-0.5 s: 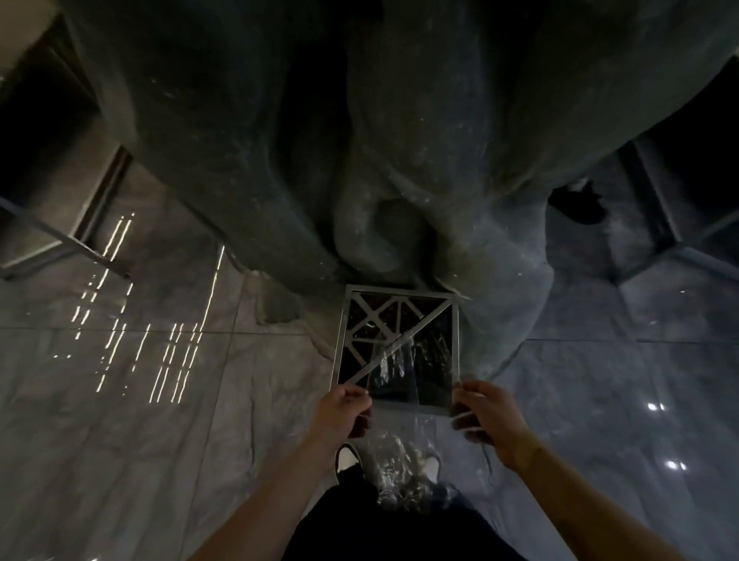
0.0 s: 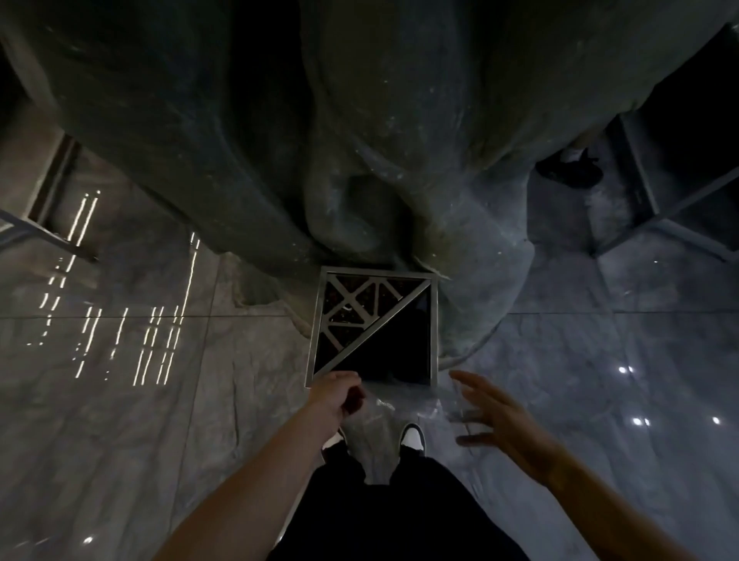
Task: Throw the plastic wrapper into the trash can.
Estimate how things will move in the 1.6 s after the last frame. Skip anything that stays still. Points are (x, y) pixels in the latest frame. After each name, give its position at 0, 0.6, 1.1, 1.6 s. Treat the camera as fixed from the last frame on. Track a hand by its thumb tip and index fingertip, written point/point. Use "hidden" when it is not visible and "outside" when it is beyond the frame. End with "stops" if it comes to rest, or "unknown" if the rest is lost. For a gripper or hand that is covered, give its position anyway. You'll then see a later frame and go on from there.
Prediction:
clear plastic wrapper: (404, 404) (393, 367) (393, 385) hidden
left hand: (360, 384)/(359, 378) (348, 381)/(359, 352) (366, 389)/(371, 383) (364, 403)/(366, 376)
right hand: (464, 390)/(452, 373) (423, 362)/(416, 356) (417, 382)/(410, 371) (415, 402)/(409, 369)

